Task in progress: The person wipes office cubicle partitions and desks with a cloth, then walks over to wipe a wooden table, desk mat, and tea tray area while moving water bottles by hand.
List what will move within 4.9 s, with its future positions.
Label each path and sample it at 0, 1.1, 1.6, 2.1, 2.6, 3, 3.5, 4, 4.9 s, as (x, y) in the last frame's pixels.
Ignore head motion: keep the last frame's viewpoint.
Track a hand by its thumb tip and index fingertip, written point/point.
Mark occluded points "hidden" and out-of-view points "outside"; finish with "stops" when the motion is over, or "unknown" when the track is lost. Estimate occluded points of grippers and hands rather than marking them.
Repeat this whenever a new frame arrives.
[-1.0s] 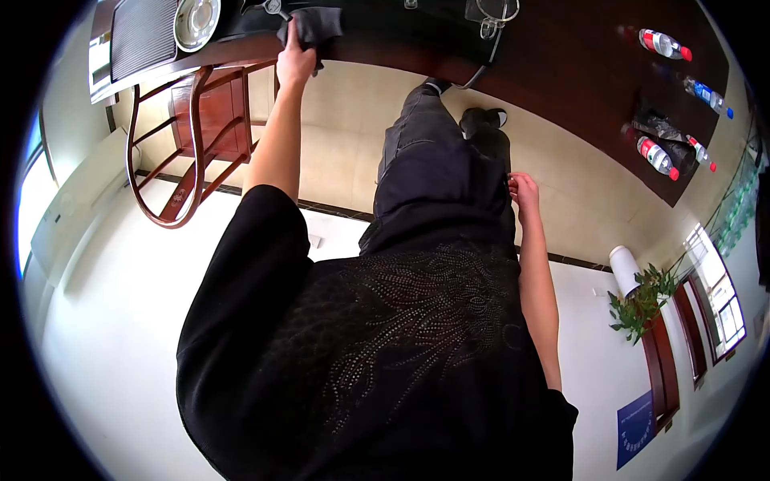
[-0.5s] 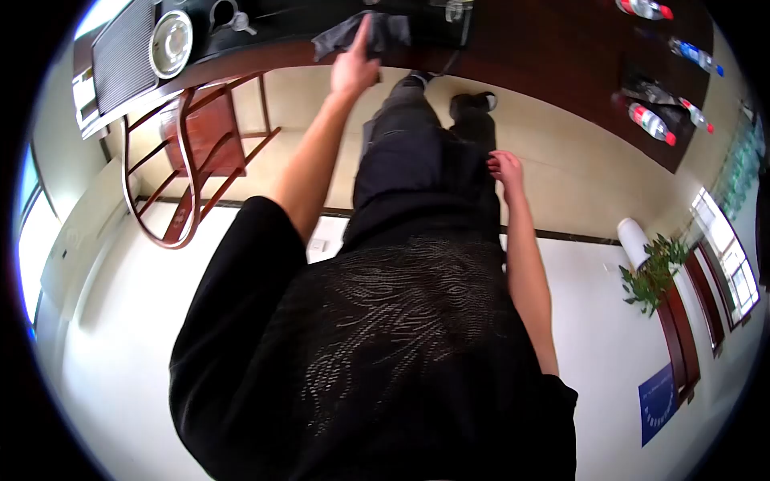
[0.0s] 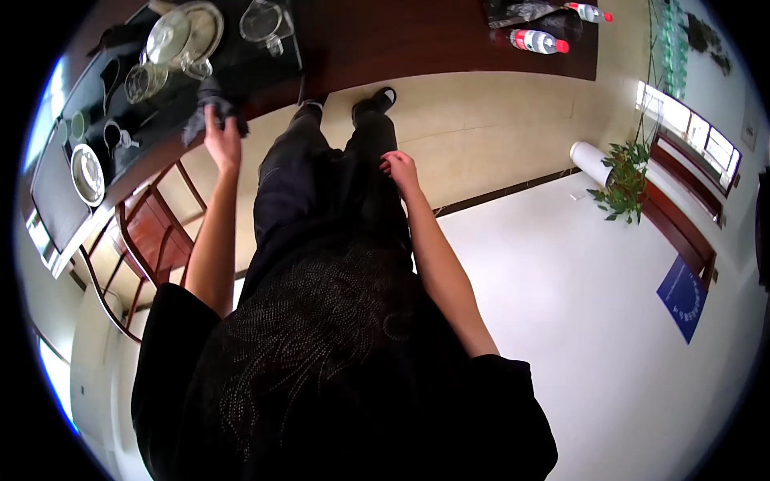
dark gray cloth: (213, 113) outside (455, 60) outside (394, 55) outside (324, 0) (377, 55) (548, 80)
left hand: (228, 116)/(210, 104) (404, 2)/outside (432, 66)/(457, 60) outside (377, 67)/(401, 58) (349, 11)/outside (338, 24)/(316, 3) (391, 75)/(374, 52) (554, 79)/(547, 65)
right hand: (387, 155)/(381, 156) (485, 164)/(478, 162) (469, 185)/(463, 185) (438, 161)/(431, 157) (427, 173)/(420, 173) (437, 151)/(428, 150) (464, 165)/(459, 164) (515, 176)/(508, 175) (563, 195)/(559, 193)

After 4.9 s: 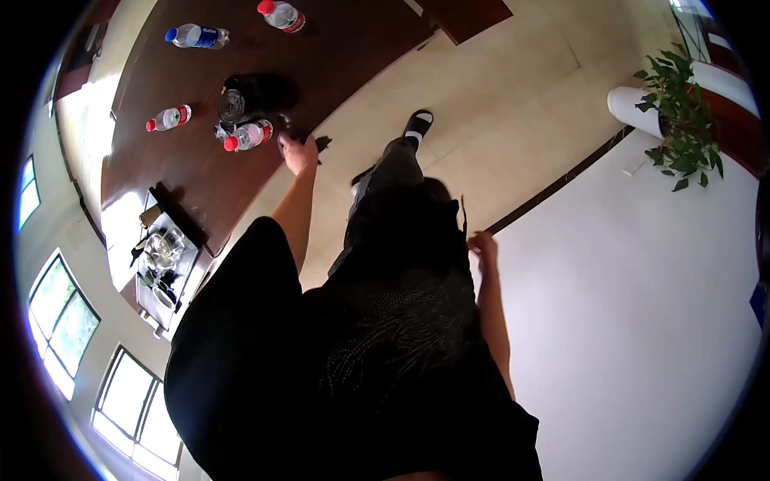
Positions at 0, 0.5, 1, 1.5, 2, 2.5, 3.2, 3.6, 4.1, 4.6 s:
dark gray cloth: (301, 144) (377, 50) (351, 68) (314, 51) (294, 72) (256, 51) (335, 14) (230, 4) outside (303, 57)
red-capped water bottle: (283, 16) (283, 16) (283, 16) (283, 16) (283, 16) (292, 2) outside (340, 0) outside outside
left hand: (309, 135)/(287, 133) (389, 43)/(364, 40) (361, 70)/(339, 67) (332, 52)/(312, 47) (305, 79)/(288, 70) (271, 52)/(252, 47) (330, 22)/(335, 8) (245, 0)/(233, 1) outside (312, 75)/(307, 56)
right hand: (480, 232)/(474, 231) (530, 176)/(525, 177) (574, 130)/(568, 133) (511, 99)/(506, 103) (270, 5)/outside outside outside outside outside (263, 0)/outside

